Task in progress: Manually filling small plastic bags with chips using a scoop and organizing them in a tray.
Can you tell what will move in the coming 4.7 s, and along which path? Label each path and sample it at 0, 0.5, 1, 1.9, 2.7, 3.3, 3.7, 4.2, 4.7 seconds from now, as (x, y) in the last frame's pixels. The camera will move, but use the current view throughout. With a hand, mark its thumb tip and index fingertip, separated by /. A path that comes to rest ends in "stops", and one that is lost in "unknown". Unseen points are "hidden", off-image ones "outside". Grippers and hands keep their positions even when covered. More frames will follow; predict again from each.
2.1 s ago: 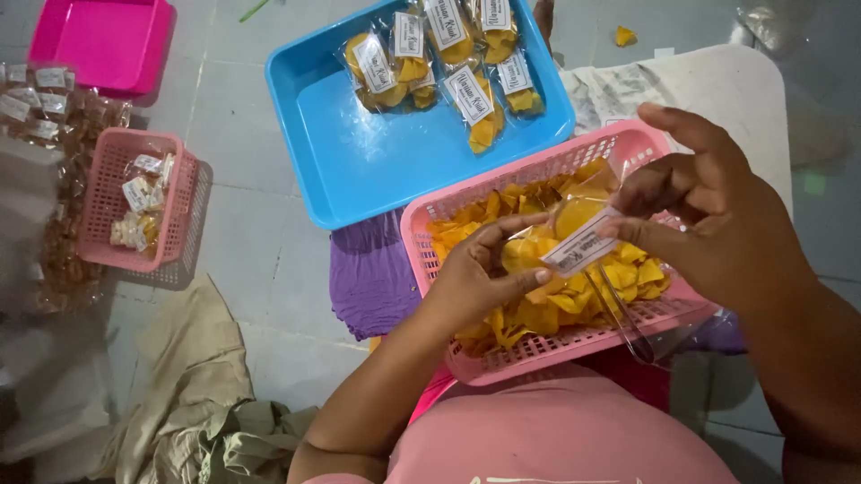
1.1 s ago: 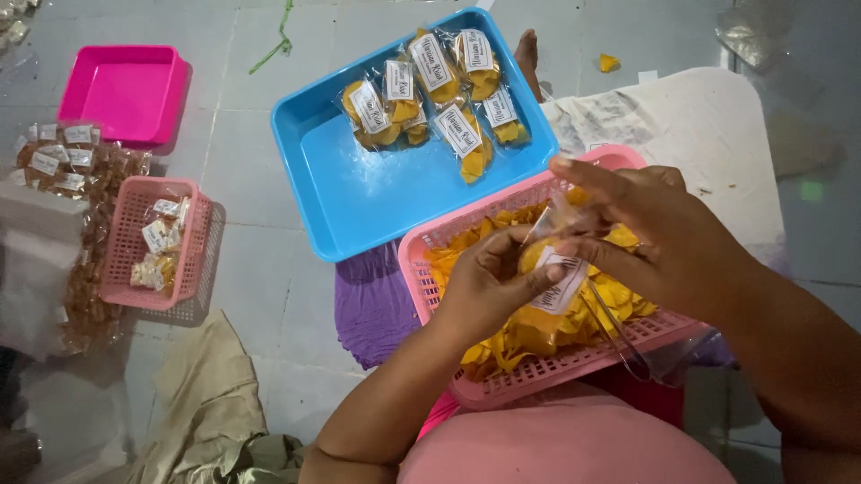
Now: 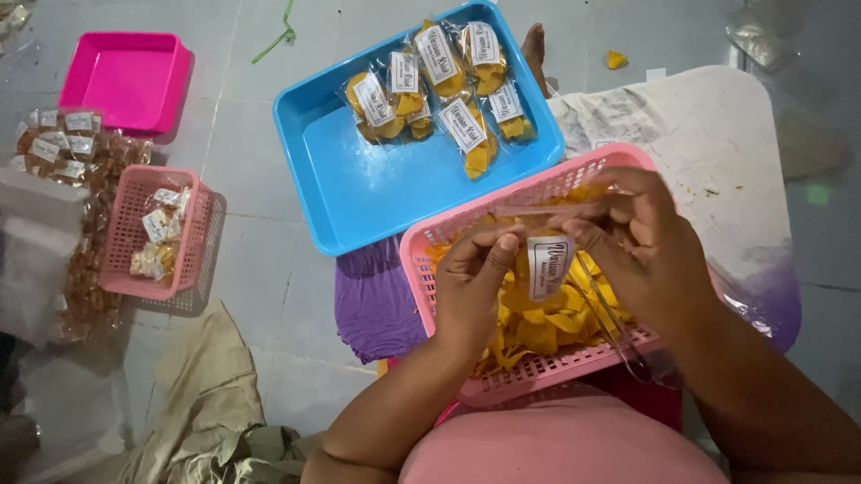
labelled clear bag of yellow chips: (542, 263) (527, 261) (524, 243) (479, 244) (439, 141) stops
small clear plastic bag: hidden hidden hidden hidden hidden (722, 302) (722, 302) (722, 302) (732, 323)
left hand: (511, 245)/(517, 233) (496, 243)/(467, 204) (522, 262)/(512, 224) (465, 218)/(464, 223) (406, 125)/(403, 133) (371, 121)/(355, 129) (401, 172)/(397, 148) (689, 472)/(693, 449) (619, 391)/(640, 349)
right hand: (573, 236)/(595, 182) (549, 262)/(542, 222) (564, 258)/(554, 234) (569, 239)/(576, 183) (731, 246)/(735, 223) (772, 297)/(779, 282) (748, 351)/(729, 336) (648, 327)/(696, 312) (703, 323)/(717, 296)

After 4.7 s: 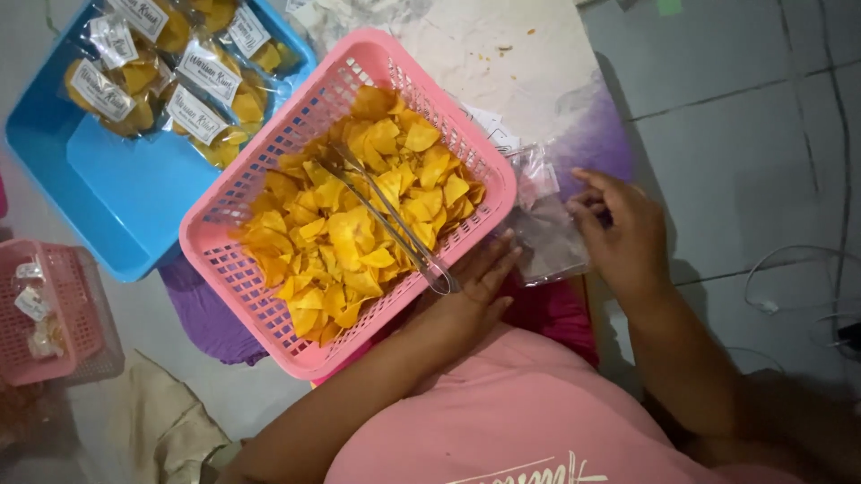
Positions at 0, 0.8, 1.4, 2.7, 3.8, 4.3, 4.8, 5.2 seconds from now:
small clear plastic bag: (545, 215) (540, 211) (537, 207) (266, 344) (137, 376) (193, 367) (190, 346) (129, 322)
left hand: (510, 308)/(521, 259) (514, 308)/(523, 249) (510, 300)/(525, 244) (353, 288)/(321, 227) (347, 325)/(285, 252) (344, 325)/(336, 319) (322, 303)/(299, 291) (221, 317)/(187, 255)
right hand: (570, 209)/(572, 177) (567, 209)/(567, 204) (568, 206)/(573, 196) (456, 341)/(410, 302) (369, 314)/(355, 297) (426, 293)/(379, 315) (410, 297)/(373, 305) (382, 264)/(330, 201)

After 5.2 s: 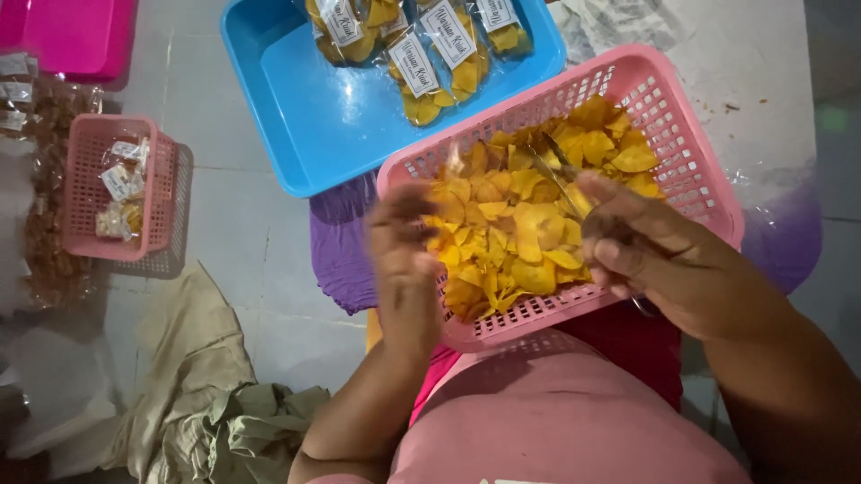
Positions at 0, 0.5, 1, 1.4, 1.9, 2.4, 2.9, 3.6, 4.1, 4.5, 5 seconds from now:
small clear plastic bag: (572, 235) (534, 247) (492, 248) (477, 252) (410, 235) (419, 239) (423, 241) (428, 239) (426, 233) (423, 234) (432, 225)
metal tongs: (572, 188) (572, 188) (572, 188) (572, 188) (572, 188) (724, 232) (731, 229) (746, 226) (720, 187) (723, 192) (692, 222)
left hand: (440, 259)/(420, 191) (499, 248)/(486, 245) (462, 240)/(464, 169) (436, 216)/(441, 178) (334, 203)/(343, 192) (345, 208)/(355, 197) (349, 211)/(358, 196) (358, 209)/(366, 190) (360, 205)/(368, 186) (351, 206)/(360, 181) (355, 202)/(363, 169)
right hand: (609, 258)/(584, 186) (570, 287)/(548, 265) (546, 300)/(524, 225) (535, 306)/(505, 243) (639, 347)/(624, 277) (845, 260)/(848, 220) (794, 266)/(835, 228) (793, 268)/(827, 245) (794, 186)/(799, 173) (846, 198)/(828, 185) (816, 209)/(801, 187)

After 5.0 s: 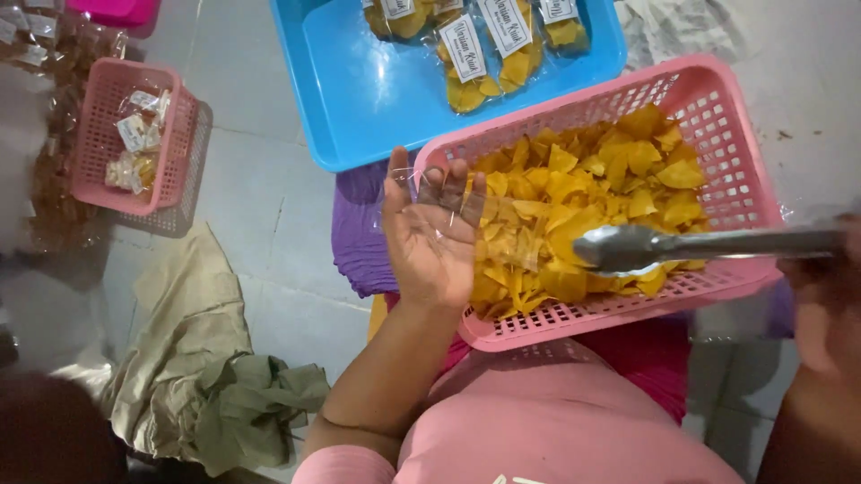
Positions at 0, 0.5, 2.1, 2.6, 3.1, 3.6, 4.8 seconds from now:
small clear plastic bag: (464, 218) (456, 220) (501, 217) (486, 207) stops
metal tongs: (720, 245) (693, 213) (683, 221) (814, 205) (782, 169) (762, 170) (741, 224)
left hand: (388, 185)/(399, 152) (405, 189)/(411, 145) (459, 184)/(470, 156) (435, 178)/(452, 157) (432, 180)/(441, 153) (430, 179)/(446, 157) (446, 182)/(481, 166)
right hand: (849, 245)/(835, 221) (813, 182)/(785, 181) (802, 230)/(808, 212) outside (804, 192)/(838, 170) (794, 189)/(829, 168) outside/(859, 214)

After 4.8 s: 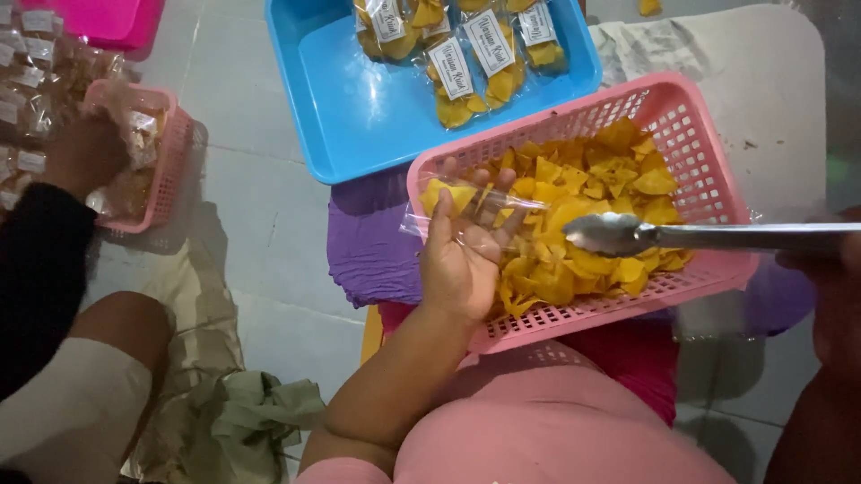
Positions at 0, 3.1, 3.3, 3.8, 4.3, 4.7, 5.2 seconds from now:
small clear plastic bag: (478, 215) (530, 225) (537, 218) (529, 216) (524, 214) (526, 212) (532, 213)
metal tongs: (720, 237) (730, 242) (764, 243) (753, 261) (745, 264) (755, 257) (762, 230)
left hand: (442, 193)/(475, 178) (532, 208)/(579, 200) (526, 204)/(573, 180) (550, 211)/(601, 190) (545, 209)/(578, 187) (535, 208)/(565, 187) (549, 216)/(577, 213)
right hand: (855, 244)/(827, 229) (823, 291)/(859, 239) (818, 362)/outside (843, 283)/(834, 257) (857, 280)/outside outside outside

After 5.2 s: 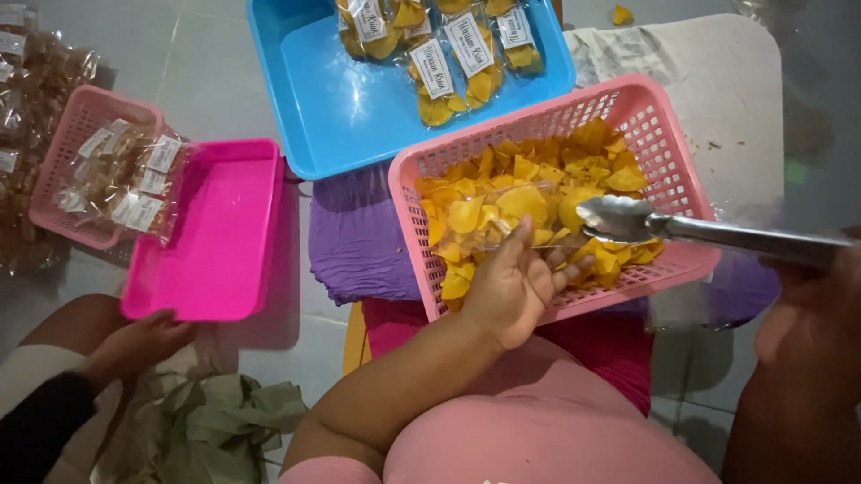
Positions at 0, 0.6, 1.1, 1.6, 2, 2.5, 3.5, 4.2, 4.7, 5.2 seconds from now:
small clear plastic bag: (509, 218) (512, 220) (512, 217) (513, 210) (522, 213) (534, 217) (540, 227) (566, 237) (471, 184) (470, 189)
metal tongs: (720, 234) (711, 234) (762, 218) (605, 262) (605, 262) (605, 262) (605, 262) (605, 262) (605, 262) (692, 226)
left hand: (524, 221)/(551, 218) (521, 219)/(573, 224) (506, 209)/(561, 186) (501, 209)/(559, 198) (516, 223)/(571, 224) (490, 229)/(514, 185) (446, 220)/(510, 183) (488, 239)/(534, 198) (421, 212)/(432, 200) (422, 215)/(438, 185)
right hand: (824, 259)/(812, 243) (835, 243)/(832, 221) (731, 261)/(723, 248) (668, 310)/(620, 273) (578, 252)/(582, 225) (626, 254)/(613, 220) (634, 254)/(626, 237) (637, 281)/(624, 258) (699, 323)/(654, 283) (754, 252)/(773, 226)

